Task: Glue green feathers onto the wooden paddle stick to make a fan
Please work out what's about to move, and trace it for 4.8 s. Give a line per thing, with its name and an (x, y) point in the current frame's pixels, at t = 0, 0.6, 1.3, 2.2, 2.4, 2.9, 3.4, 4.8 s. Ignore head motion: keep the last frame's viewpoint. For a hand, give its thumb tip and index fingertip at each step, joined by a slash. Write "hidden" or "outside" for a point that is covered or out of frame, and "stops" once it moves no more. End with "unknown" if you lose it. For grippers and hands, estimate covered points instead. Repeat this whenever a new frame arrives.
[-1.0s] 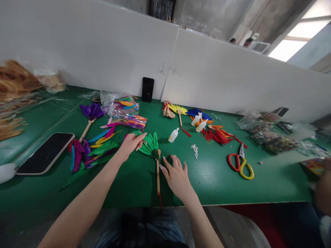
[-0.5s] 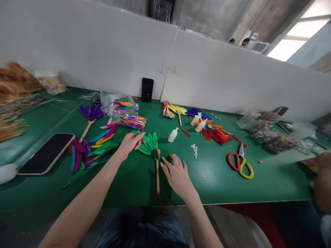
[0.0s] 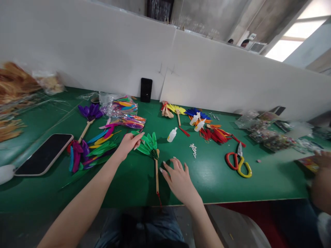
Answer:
right hand: (163, 169)/(163, 163) (166, 167)/(163, 162) (166, 167)/(163, 162) (167, 166)/(163, 164) (167, 166)/(163, 165) (168, 166)/(164, 163) (165, 165)/(162, 157) (188, 178)/(187, 174)

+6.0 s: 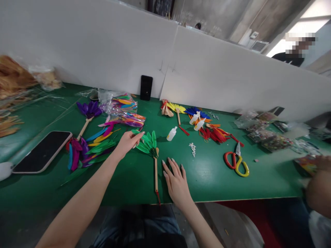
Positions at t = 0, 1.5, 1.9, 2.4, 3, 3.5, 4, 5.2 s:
green feather: (135, 132) (134, 131) (133, 131) (133, 130) (134, 131) (134, 131) (133, 131) (152, 131)
left hand: (144, 133)/(137, 143) (143, 132)/(135, 145) (143, 132)/(135, 144) (142, 132)/(135, 144) (143, 132)/(135, 145) (142, 132)/(135, 145) (142, 131)/(135, 145) (157, 132)/(145, 135)
right hand: (167, 174)/(163, 164) (168, 165)/(162, 162) (167, 165)/(162, 162) (166, 161)/(163, 162) (166, 155)/(161, 157) (166, 155)/(161, 157) (166, 156)/(162, 159) (167, 142)/(165, 143)

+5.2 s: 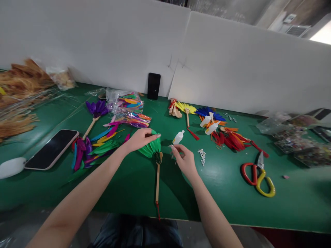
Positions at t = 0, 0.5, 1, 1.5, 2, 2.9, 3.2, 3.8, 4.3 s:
green feather: (155, 135) (164, 144) (162, 144) stops
left hand: (160, 136)/(147, 139) (170, 142)/(160, 142) (165, 143)/(160, 141) (165, 145)/(161, 141) (167, 138)/(162, 139) (171, 145)/(168, 142) (170, 144)/(162, 142) (167, 144)/(160, 141) (165, 142)/(162, 139)
right hand: (171, 148)/(170, 148) (163, 152)/(170, 160) (154, 167)/(167, 168) (153, 167)/(166, 168) (157, 159)/(169, 164) (162, 148)/(166, 157) (164, 148)/(169, 155) (150, 176)/(161, 151) (151, 173)/(159, 152)

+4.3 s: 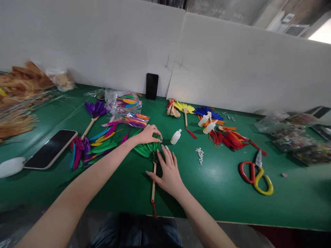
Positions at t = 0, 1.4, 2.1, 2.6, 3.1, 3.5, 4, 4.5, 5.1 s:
left hand: (162, 142)/(160, 138) (164, 136)/(159, 137) (164, 136)/(159, 136) (165, 135)/(159, 136) (143, 127)/(145, 127) (103, 142)/(108, 143) (89, 158)/(89, 155) (99, 152)/(93, 152) (83, 143)/(87, 146)

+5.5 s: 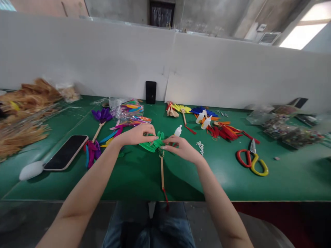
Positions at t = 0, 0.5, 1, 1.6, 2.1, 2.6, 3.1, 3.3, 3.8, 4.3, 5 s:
green feather: (157, 143) (175, 137) (172, 137) (168, 138) stops
left hand: (158, 138)/(151, 144) (156, 134)/(157, 137) (154, 143)/(156, 144) (165, 162)/(172, 159) (162, 153)/(165, 145) (161, 156)/(166, 148) (159, 177)/(168, 165) (159, 177)/(168, 165) (159, 177)/(168, 165) (160, 169)/(166, 154) (162, 170)/(168, 153)
right hand: (164, 147)/(164, 145) (169, 138)/(171, 142) (167, 138)/(172, 145) (164, 140)/(169, 147) stops

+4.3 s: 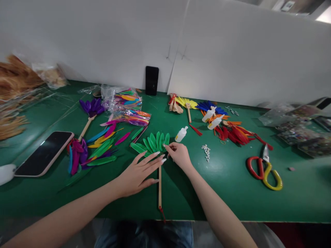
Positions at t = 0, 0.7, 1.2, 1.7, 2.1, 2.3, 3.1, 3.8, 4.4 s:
right hand: (164, 145)/(167, 152) (165, 144)/(167, 152) (164, 145)/(169, 152) (164, 144)/(169, 152) (167, 141)/(171, 153) (167, 141)/(171, 153) (171, 143)/(172, 154) (173, 148)/(172, 149) (173, 147)/(173, 149)

